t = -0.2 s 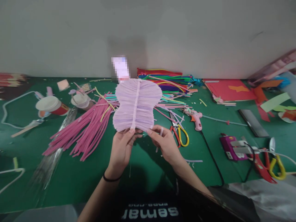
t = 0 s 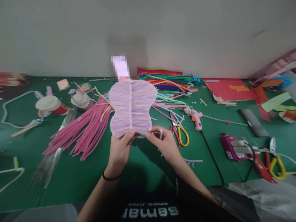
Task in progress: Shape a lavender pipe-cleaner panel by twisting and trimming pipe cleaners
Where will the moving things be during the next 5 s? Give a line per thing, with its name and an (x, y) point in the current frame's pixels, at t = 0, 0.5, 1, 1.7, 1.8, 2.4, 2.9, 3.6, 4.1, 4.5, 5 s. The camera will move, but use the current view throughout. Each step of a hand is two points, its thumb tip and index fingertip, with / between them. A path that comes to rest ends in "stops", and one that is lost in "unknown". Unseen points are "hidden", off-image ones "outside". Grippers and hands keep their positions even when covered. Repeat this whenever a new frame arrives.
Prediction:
lavender butterfly-shaped pipe-cleaner panel: (132, 108) (130, 111) (130, 111) (132, 111) (132, 111) (131, 113) (132, 113) (146, 130) (147, 128) (147, 129) (148, 130)
short lavender pipe cleaner: (161, 134) (161, 137) (146, 133) (146, 134) (146, 134) (148, 133) (149, 135) (162, 142) (141, 145) (148, 146) (149, 148)
left hand: (136, 129)/(133, 123) (131, 126)/(132, 122) (132, 127)/(133, 122) (133, 127)/(133, 121) (133, 127)/(133, 121) (128, 125)/(132, 122) (128, 128)/(131, 131) (131, 146)/(129, 139) (132, 146)/(133, 143) (138, 148)/(137, 142) (140, 149)/(142, 146)
right hand: (146, 134)/(147, 134) (158, 138)/(154, 125) (154, 141)/(147, 135) (150, 139)/(144, 136) (149, 139)/(144, 135) (154, 139)/(152, 138) (146, 137)/(146, 136) (168, 149)/(167, 148) (147, 147)/(145, 145) (158, 155)/(152, 148) (158, 155)/(153, 150)

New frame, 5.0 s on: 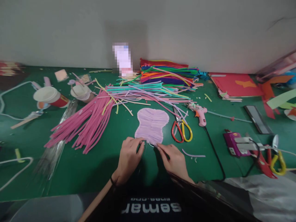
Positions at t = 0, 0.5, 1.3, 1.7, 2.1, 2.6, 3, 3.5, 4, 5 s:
lavender butterfly-shaped pipe-cleaner panel: (151, 125) (148, 125) (148, 126) (147, 126) (146, 124) (146, 124) (146, 124) (146, 124) (147, 125) (143, 125)
short lavender pipe cleaner: (152, 143) (150, 143) (148, 144) (150, 145) (147, 143) (146, 142) (145, 143) hidden hidden hidden
left hand: (143, 144)/(145, 140) (143, 144)/(143, 144) (139, 145)/(143, 144) (141, 143)/(142, 143) (139, 143)/(142, 141) (140, 141)/(142, 140) (141, 144)/(141, 142) (141, 142)/(142, 141) (140, 143)/(139, 146) (141, 143)/(141, 133)
right hand: (161, 149)/(156, 145) (157, 150)/(154, 146) (155, 145)/(152, 145) (158, 147)/(157, 148) (152, 146)/(150, 145) (151, 142)/(148, 138) (152, 143)/(149, 143) (150, 142)/(151, 145) (150, 145)/(151, 147) (150, 142)/(151, 144)

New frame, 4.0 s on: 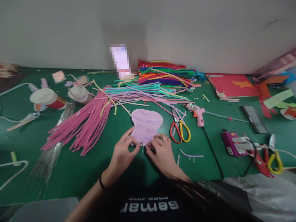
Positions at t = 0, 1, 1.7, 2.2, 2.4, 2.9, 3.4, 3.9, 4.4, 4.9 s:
lavender butterfly-shaped pipe-cleaner panel: (146, 126) (141, 127) (143, 123) (144, 122) (135, 114) (137, 115) (147, 112) (145, 110) (143, 102) (146, 98)
left hand: (139, 144)/(137, 148) (139, 145)/(140, 135) (138, 137)/(132, 123) (140, 121)/(136, 116) (130, 120)/(128, 113) (135, 115)/(133, 105) (154, 117)/(149, 106) (153, 115)/(148, 105) (152, 125)/(149, 118) (151, 119)/(149, 114)
right hand: (148, 146)/(149, 148) (149, 143)/(149, 145) (154, 139)/(152, 138) (175, 136)/(173, 135) (171, 132)/(166, 129) (151, 137)/(147, 136) (149, 134)/(148, 134) (148, 130)/(148, 131) (152, 124)/(150, 126) (151, 123)/(149, 122)

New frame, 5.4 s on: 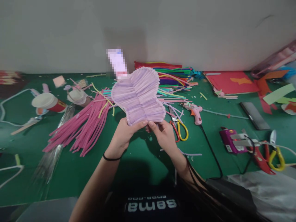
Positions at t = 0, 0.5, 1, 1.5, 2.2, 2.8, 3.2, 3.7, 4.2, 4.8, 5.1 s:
lavender butterfly-shaped pipe-cleaner panel: (140, 97) (138, 100) (135, 98) (129, 97) (137, 99) (141, 97) (141, 97) (134, 98) (130, 101) stops
left hand: (147, 123)/(146, 117) (149, 122)/(144, 113) (148, 122)/(142, 112) (143, 118)/(139, 111) (145, 118)/(145, 119) (145, 120)/(145, 120) (146, 120)/(145, 121) (129, 109)/(130, 105) (133, 106)/(129, 99) (133, 106)/(128, 101) (134, 107)/(129, 103)
right hand: (149, 123)/(147, 125) (147, 129)/(146, 126) (146, 126)/(147, 127) (145, 128)/(143, 130) (143, 126)/(141, 130) (145, 125)/(142, 127) (145, 124)/(142, 126) (143, 123)/(140, 126) stops

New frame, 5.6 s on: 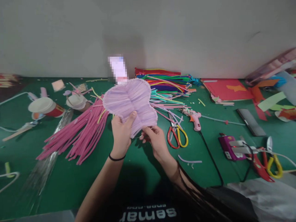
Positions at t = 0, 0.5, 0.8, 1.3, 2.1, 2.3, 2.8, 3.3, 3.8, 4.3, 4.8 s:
lavender butterfly-shaped pipe-cleaner panel: (131, 106) (132, 105) (135, 107) (136, 104) (137, 116) (137, 116) (140, 108) (136, 112) (138, 112) (143, 110) (132, 104)
left hand: (137, 113)/(132, 111) (140, 119)/(134, 110) (144, 125)/(137, 114) (144, 123)/(135, 113) (143, 132)/(146, 129) (141, 131)/(144, 128) (142, 132)/(142, 126) (144, 132)/(142, 126) (144, 133)/(144, 132) (147, 136)/(147, 132) (138, 130)/(138, 128)
right hand: (143, 127)/(143, 130) (145, 127)/(144, 128) (145, 126)/(143, 128) (146, 127)/(144, 128) (144, 133)/(143, 136) (144, 133)/(143, 136) (148, 131)/(145, 130) (152, 129)/(151, 132) (149, 131)/(148, 133) (149, 133)/(149, 133) (156, 126)/(153, 122)

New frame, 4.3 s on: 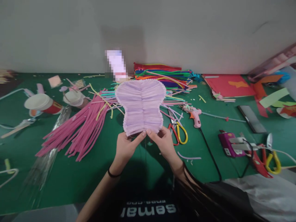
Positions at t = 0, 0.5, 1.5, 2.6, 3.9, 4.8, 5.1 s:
lavender butterfly-shaped pipe-cleaner panel: (142, 107) (130, 101) (148, 111) (147, 108) (148, 109) (144, 107) (138, 114)
short lavender pipe cleaner: hidden (162, 114) (185, 107) (151, 114) (141, 121) (163, 117) (162, 123)
left hand: (146, 133)/(146, 128) (137, 127)/(137, 125) (146, 135)/(145, 133) (146, 136)/(145, 138) (148, 135)/(147, 133) (140, 127)/(139, 126) (136, 129)/(134, 132)
right hand: (147, 130)/(147, 130) (155, 123)/(152, 119) (166, 117)/(171, 110) (149, 131)/(149, 131) (150, 133)/(149, 133) (158, 132)/(152, 122) (161, 136)/(154, 129)

